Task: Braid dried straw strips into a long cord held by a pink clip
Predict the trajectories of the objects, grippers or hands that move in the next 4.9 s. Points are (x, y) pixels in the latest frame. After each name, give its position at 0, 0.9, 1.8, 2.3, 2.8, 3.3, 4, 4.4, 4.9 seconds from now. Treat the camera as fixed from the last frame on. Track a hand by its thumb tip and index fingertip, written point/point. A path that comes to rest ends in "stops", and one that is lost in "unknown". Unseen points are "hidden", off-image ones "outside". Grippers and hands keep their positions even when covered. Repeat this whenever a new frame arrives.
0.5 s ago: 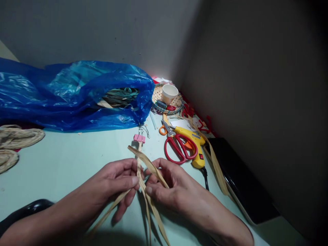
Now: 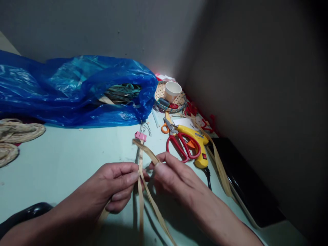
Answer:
braided straw cord: (140, 171) (142, 173) (144, 172) (144, 173) (144, 176) (141, 179) (143, 175) (143, 172) (141, 174)
thin straw strip: (155, 161) (159, 199) (157, 196) (153, 194) (147, 194) (148, 223) (148, 208) (150, 200) hidden
left hand: (145, 173)/(143, 181) (148, 175)/(151, 178) (147, 175)/(153, 174) (148, 179)/(153, 176) (148, 177)/(144, 181) (150, 183)/(144, 187) (149, 176)/(152, 179) (147, 176)/(149, 181) (145, 185)/(145, 186)
right hand: (152, 167)/(156, 182) (162, 206)/(167, 217) (171, 213)/(161, 209) (165, 221)/(153, 223) (163, 238)/(146, 226) (149, 210)/(153, 212) (149, 213)/(142, 203) (148, 215)/(141, 189) (147, 189)/(145, 193)

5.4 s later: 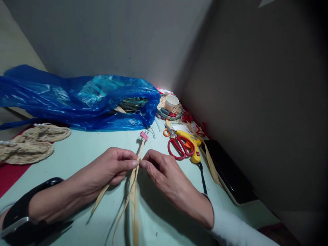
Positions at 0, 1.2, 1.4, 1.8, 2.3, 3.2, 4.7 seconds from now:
braided straw cord: (138, 161) (139, 165) (140, 164) (139, 165) (143, 163) (140, 166) (143, 168)
left hand: (146, 163)/(137, 170) (143, 168)/(141, 171) stops
right hand: (143, 162)/(146, 174) (143, 165)/(143, 169) (143, 164)/(143, 169) (143, 168)/(144, 169) (134, 192)/(127, 197) (139, 167)/(147, 186) (145, 170)/(146, 181)

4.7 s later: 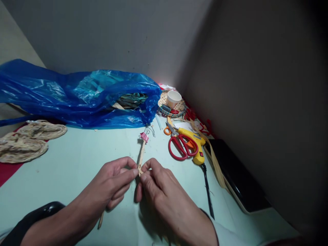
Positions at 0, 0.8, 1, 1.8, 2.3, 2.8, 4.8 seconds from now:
left hand: (144, 167)/(136, 176) (142, 169)/(136, 182) (143, 172)/(137, 181) unknown
right hand: (142, 172)/(143, 184) (139, 193)/(133, 192) (141, 174)/(139, 179) (137, 170)/(131, 189) (138, 171)/(138, 193) (139, 177)/(139, 196) (207, 141)/(209, 139)

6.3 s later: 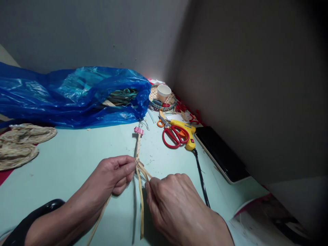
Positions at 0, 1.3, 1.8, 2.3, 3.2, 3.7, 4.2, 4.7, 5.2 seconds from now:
long straw strip: (150, 179) (151, 180) (137, 206) hidden hidden hidden hidden hidden hidden
left hand: (143, 162)/(137, 172) (142, 162)/(140, 170) (140, 161)/(134, 172) (140, 163)/(139, 175) (140, 166)/(138, 173) (135, 170)/(134, 171) (131, 197)/(150, 182) (143, 166)/(139, 176) (143, 167)/(138, 173)
right hand: (151, 189)/(157, 207) (149, 201)/(146, 212) (153, 176)/(156, 174) (142, 193)/(136, 193) (130, 168)/(137, 184) (135, 166)/(143, 188) (131, 168)/(128, 183) (135, 166)/(132, 193) (141, 174)/(144, 189)

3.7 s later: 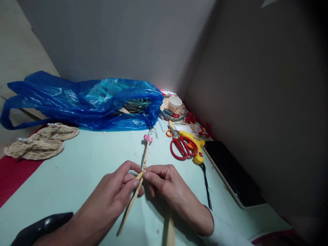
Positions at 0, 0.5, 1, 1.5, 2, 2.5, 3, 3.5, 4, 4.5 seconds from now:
left hand: (143, 176)/(142, 177) (136, 203)/(155, 191) (151, 174)/(146, 183) (151, 175)/(144, 180) (149, 181)/(142, 191) (147, 180)/(144, 186) (141, 179)/(138, 193) (138, 206)/(151, 200) (153, 180)/(149, 186) (152, 182)/(145, 191)
right hand: (144, 172)/(149, 195) (140, 173)/(136, 188) (144, 172)/(140, 198) (148, 181)/(150, 196) (152, 197)/(146, 201) (151, 178)/(149, 178) (143, 178)/(149, 200) (142, 178)/(139, 193) (147, 182)/(142, 207) (152, 181)/(152, 199)

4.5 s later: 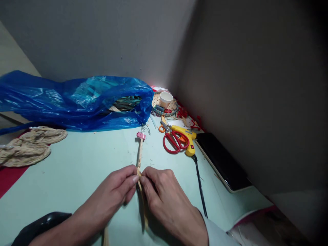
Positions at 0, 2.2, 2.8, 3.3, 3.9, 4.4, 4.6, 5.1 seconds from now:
braided straw cord: (138, 168) hidden hidden (139, 170) (135, 171) (135, 163) (136, 161) (137, 158)
wide straw strip: (114, 109) (114, 109) (119, 113) (125, 118) (148, 165) (149, 184) (149, 183) (145, 186)
right hand: (144, 177)/(145, 193) (132, 116)/(131, 121) (112, 110)/(115, 105) (134, 122)/(137, 129) (160, 181)/(163, 177) (166, 200)/(176, 195) (167, 199)/(177, 193) (137, 173)/(143, 176)

